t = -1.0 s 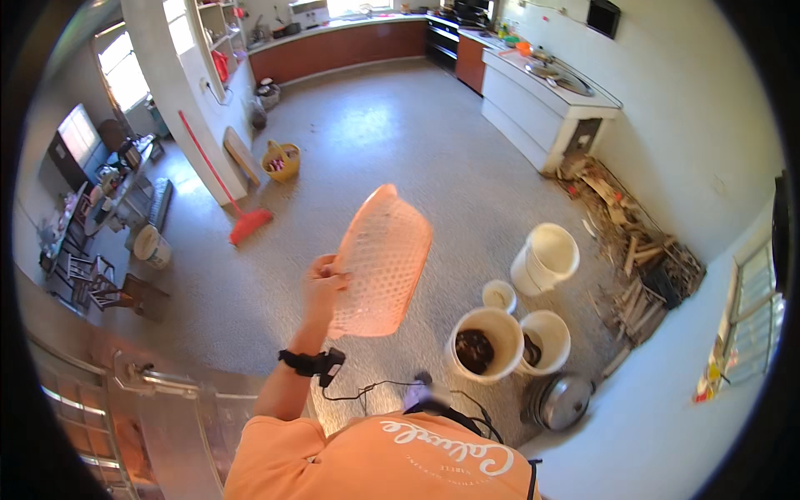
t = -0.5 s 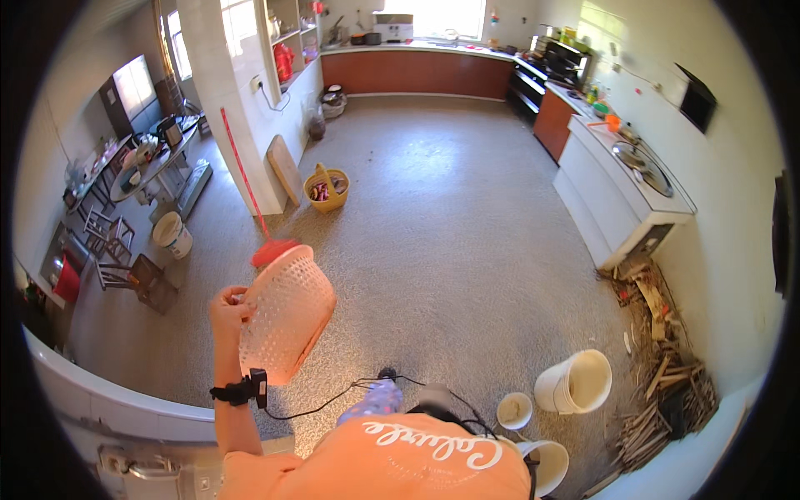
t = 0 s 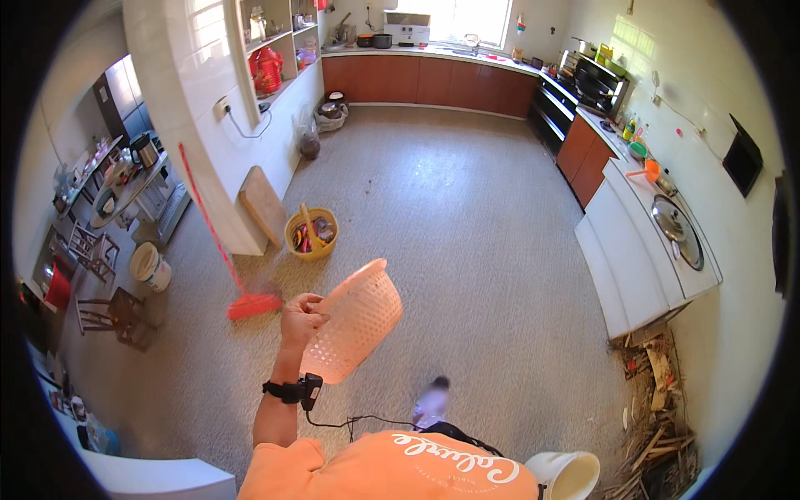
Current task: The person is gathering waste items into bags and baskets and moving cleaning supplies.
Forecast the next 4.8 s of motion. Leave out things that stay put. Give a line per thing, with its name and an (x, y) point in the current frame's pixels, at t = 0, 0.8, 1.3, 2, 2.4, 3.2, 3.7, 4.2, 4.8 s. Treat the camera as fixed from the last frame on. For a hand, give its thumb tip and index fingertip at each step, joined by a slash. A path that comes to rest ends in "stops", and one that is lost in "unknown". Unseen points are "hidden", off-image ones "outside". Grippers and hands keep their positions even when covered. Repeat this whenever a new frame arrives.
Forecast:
peach plastic colander basket: (350, 321) (400, 166) (451, 103) (458, 86) (476, 78) (473, 79) (477, 74) (481, 67) (486, 78)
dark gray scouring pad: hidden hidden (518, 63) (518, 63) (518, 63) (518, 63) (518, 63) (515, 67) (535, 85)
left hand: (329, 314)/(323, 298) (392, 161)/(387, 156) (436, 97)/(431, 94) (450, 84)/(448, 81) (466, 71)/(464, 69) (469, 77)/(466, 76) (473, 70)/(471, 70) (479, 59)/(476, 60) (477, 71)/(476, 73)
right hand: (513, 438)/(510, 439) (538, 262)/(535, 265) (544, 215)/(544, 221) (533, 149)/(534, 154) (538, 149)/(536, 148) (530, 101)/(530, 103) (520, 74)/(523, 73) (515, 71)/(515, 67) (534, 90)/(537, 90)

